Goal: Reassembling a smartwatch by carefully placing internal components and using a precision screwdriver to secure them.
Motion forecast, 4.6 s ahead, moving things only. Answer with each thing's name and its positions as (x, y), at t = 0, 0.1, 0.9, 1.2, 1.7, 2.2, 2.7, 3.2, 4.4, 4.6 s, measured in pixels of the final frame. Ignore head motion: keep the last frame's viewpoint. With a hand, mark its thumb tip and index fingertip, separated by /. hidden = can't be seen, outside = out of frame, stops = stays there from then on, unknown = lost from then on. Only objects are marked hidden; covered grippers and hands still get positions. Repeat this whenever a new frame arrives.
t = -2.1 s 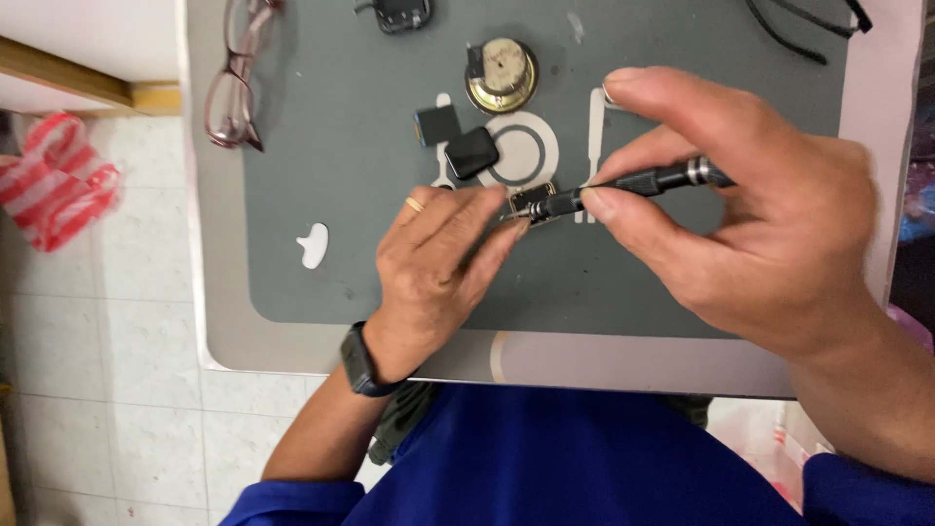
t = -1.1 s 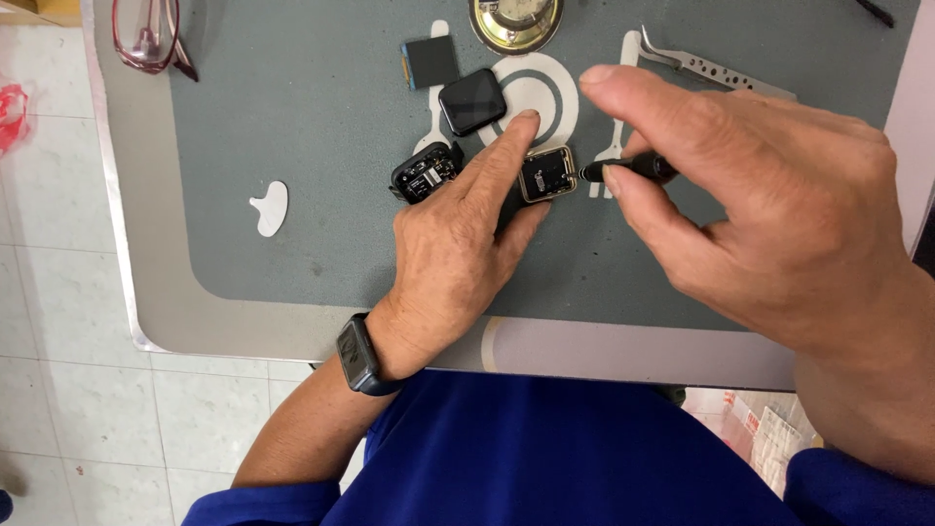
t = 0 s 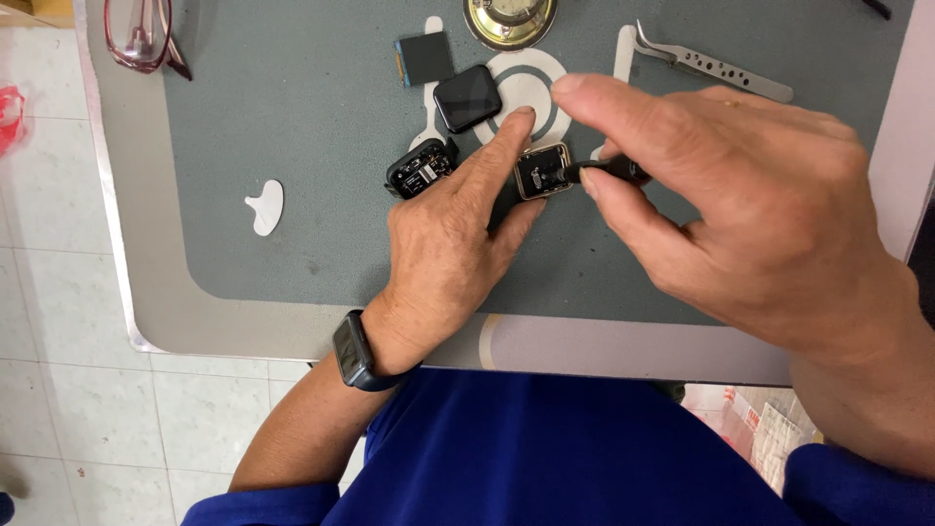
black precision screwdriver: (619, 168) (610, 158) (598, 164) (589, 169) hidden hidden hidden hidden hidden hidden
gold-rimmed smartwatch body: (542, 171) (542, 172) (542, 173) (542, 173) (538, 168) (534, 164) (526, 164) (522, 181) (537, 166) (538, 165)
left hand: (534, 199)/(519, 121) (532, 200)/(516, 119) (536, 202)/(516, 120) (534, 201)/(515, 118) (534, 198)/(516, 131) (528, 201)/(506, 127) (529, 196)/(509, 142) (530, 202)/(512, 136) (538, 190)/(518, 122) (540, 189)/(520, 122)
right hand: (619, 129)/(580, 103) (605, 114)/(565, 87) (598, 121)/(550, 90) (589, 135)/(543, 107) (552, 144)/(477, 154) (518, 160)/(478, 134) (504, 153)/(467, 139) (493, 155)/(461, 156) (522, 168)/(574, 192) (520, 162)/(590, 190)

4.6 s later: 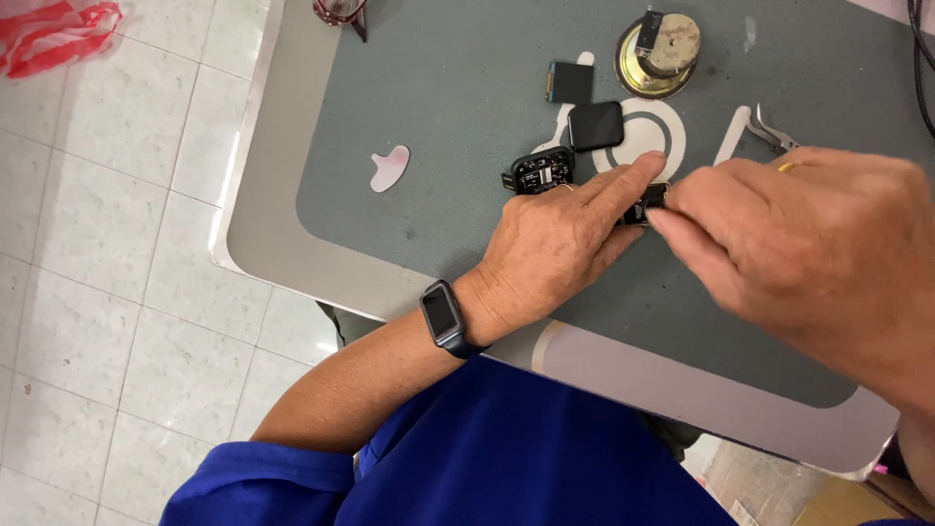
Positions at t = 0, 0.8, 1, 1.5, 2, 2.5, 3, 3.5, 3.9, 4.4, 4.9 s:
left hand: (636, 225)/(651, 161) (631, 230)/(635, 184) (639, 224)/(651, 167) (638, 228)/(645, 177) (634, 228)/(656, 162) (624, 230)/(645, 163) (625, 229)/(637, 174) (629, 231)/(644, 163) (626, 232)/(641, 170) (630, 233)/(646, 170) (632, 231)/(653, 166)
right hand: (654, 192)/(715, 229) (685, 174)/(637, 177) (662, 176)/(633, 189) (692, 178)/(637, 165) (693, 166)/(663, 150) (707, 183)/(666, 150) (699, 181)/(657, 150) (681, 177)/(662, 161) (706, 179)/(661, 161) (679, 178)/(658, 152) (687, 178)/(662, 167)

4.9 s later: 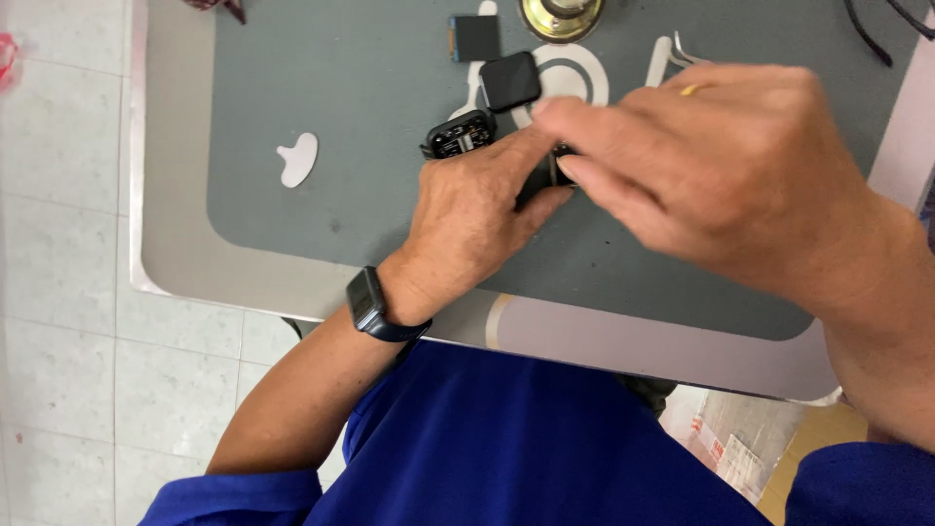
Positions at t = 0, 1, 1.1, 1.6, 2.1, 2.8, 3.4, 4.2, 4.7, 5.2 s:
black precision screwdriver: hidden hidden hidden (589, 157) (582, 152) hidden hidden hidden hidden (835, 121)
gold-rimmed smartwatch body: (562, 165) (570, 164) (565, 166) (571, 165) (571, 163) (566, 164) (573, 165) (570, 167) (567, 170) (584, 165)
left hand: (558, 188)/(563, 116) (558, 191)/(560, 120) (556, 193)/(561, 124) (558, 190)/(562, 115) (560, 189)/(562, 116) (559, 189)/(562, 121) (558, 190)/(561, 115) (558, 192)/(564, 119) (559, 186)/(567, 117) (537, 220)/(555, 158)
right hand: (580, 123)/(550, 115) (600, 130)/(539, 109) (592, 122)/(548, 119) (594, 129)/(548, 105) (579, 122)/(555, 107) (578, 122)/(544, 108) (613, 130)/(552, 106) (603, 130)/(552, 107) (578, 124)/(571, 118) (899, 94)/outside

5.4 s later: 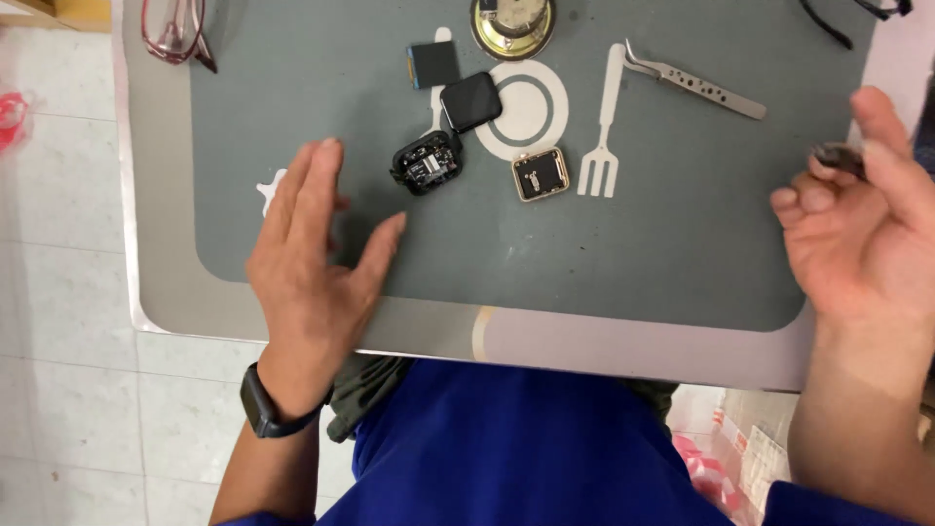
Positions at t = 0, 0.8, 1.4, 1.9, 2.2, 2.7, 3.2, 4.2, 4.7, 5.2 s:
black precision screwdriver: (839, 158) (755, 215) outside outside outside outside (633, 10) (643, 117) (657, 117) (681, 133)
open black smartwatch case with circuitry: (427, 162) (432, 147) (424, 141) stops
left hand: (399, 216)/(341, 154) (426, 173)/(395, 125) (541, 196)/(543, 141) (545, 198)/(544, 137) (546, 203)/(537, 134) (514, 175)/(500, 146) (520, 181)/(503, 144) (557, 165)/(553, 121) (547, 165)/(546, 143) (543, 166)/(543, 149)
right hand: (867, 150)/(862, 97) (768, 227)/(805, 161) outside outside outside outside outside (678, 87)/(685, 12) (685, 86)/(701, 6) (700, 106)/(758, 3)

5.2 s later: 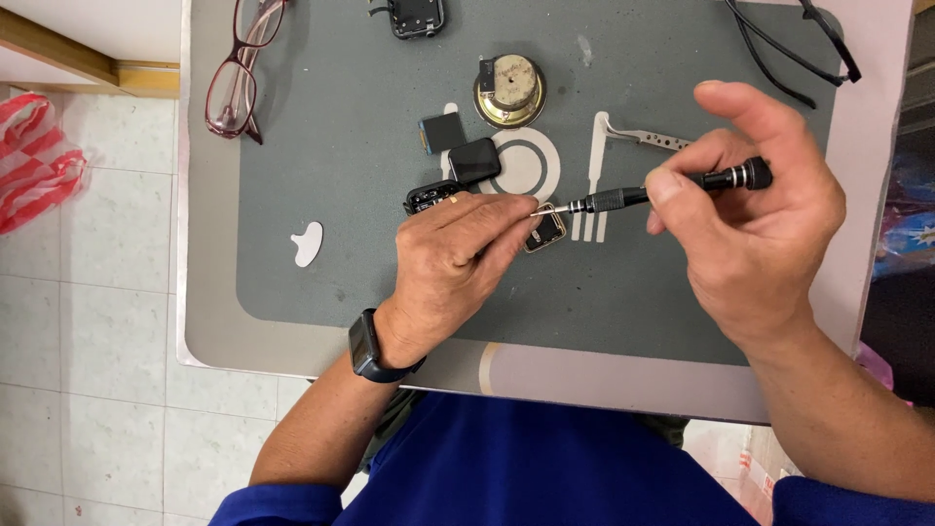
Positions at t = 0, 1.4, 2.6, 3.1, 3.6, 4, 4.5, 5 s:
black precision screwdriver: (649, 193) (632, 208) (608, 220) (600, 217) (606, 223) (628, 213) (629, 207) (621, 221)
left hand: (535, 220)/(533, 206) (513, 235)/(501, 201) (533, 250)/(520, 192) (534, 252)/(521, 191) (534, 252)/(521, 191) (538, 252)/(528, 207) (534, 247)/(528, 224) (527, 246)/(525, 237)
right hand: (663, 171)/(700, 93) (630, 196)/(675, 119) (602, 197)/(582, 165) (595, 196)/(570, 162) (601, 200)/(580, 167) (612, 200)/(622, 128) (623, 185)/(638, 105) (607, 205)/(629, 132)

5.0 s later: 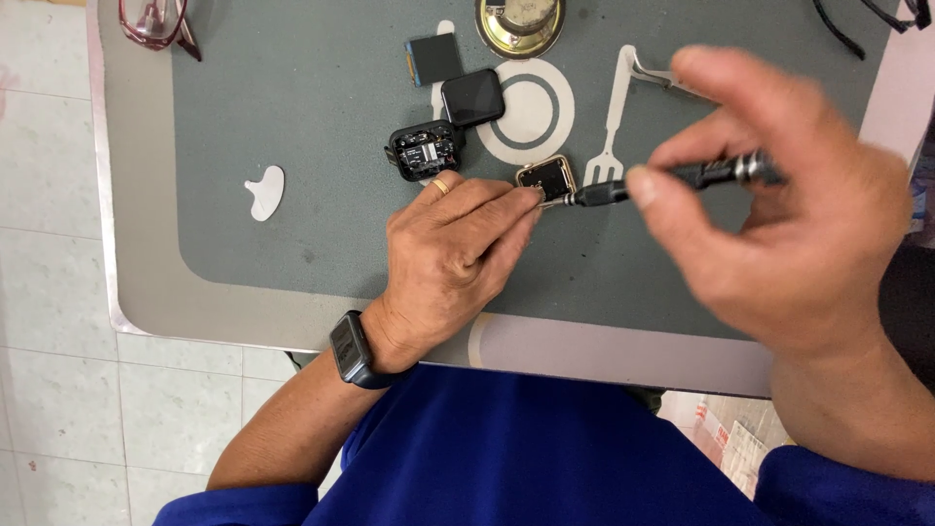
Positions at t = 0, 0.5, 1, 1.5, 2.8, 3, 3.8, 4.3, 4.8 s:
black precision screwdriver: (660, 183) (652, 210) (680, 174) (641, 185) (662, 182) (662, 181) (663, 197) (639, 215) (602, 229)
left hand: (536, 207)/(536, 196) (541, 208)/(534, 182) (548, 218)/(529, 155) (540, 227)/(516, 165) (526, 208)/(529, 196) (538, 214)/(528, 188) (525, 209)/(525, 199) stops
right hand: (643, 161)/(689, 66) (626, 194)/(639, 151) (661, 152)/(694, 71) (625, 167)/(638, 102) (642, 155)/(699, 72) (640, 159)/(699, 72) (641, 175)/(705, 92) (616, 194)/(663, 130) (605, 214)/(616, 187)

